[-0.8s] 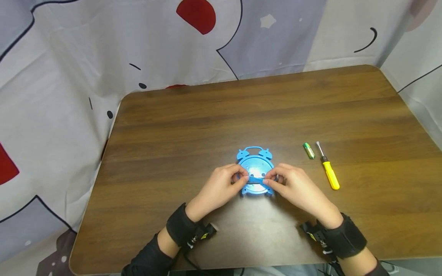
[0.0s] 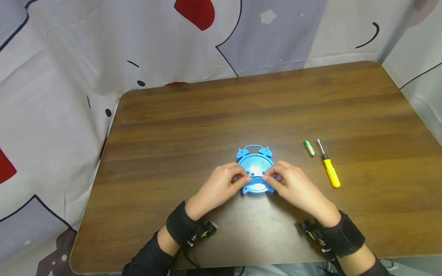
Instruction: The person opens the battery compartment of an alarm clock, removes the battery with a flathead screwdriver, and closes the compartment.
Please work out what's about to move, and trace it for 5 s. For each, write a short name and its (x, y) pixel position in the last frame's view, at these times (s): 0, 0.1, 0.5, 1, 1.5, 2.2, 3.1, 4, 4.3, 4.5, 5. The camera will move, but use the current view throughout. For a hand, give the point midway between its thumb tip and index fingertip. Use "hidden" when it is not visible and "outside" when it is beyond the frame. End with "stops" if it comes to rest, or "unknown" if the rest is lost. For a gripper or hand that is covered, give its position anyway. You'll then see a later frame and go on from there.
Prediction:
left hand: (247, 180) (247, 179) (247, 180) (246, 181) (246, 187) (247, 187) (233, 172) (238, 166) (240, 167) (238, 168) (235, 166)
right hand: (262, 179) (262, 179) (262, 182) (260, 182) (261, 183) (260, 188) (259, 180) (264, 171) (269, 169) (270, 171) (272, 171)

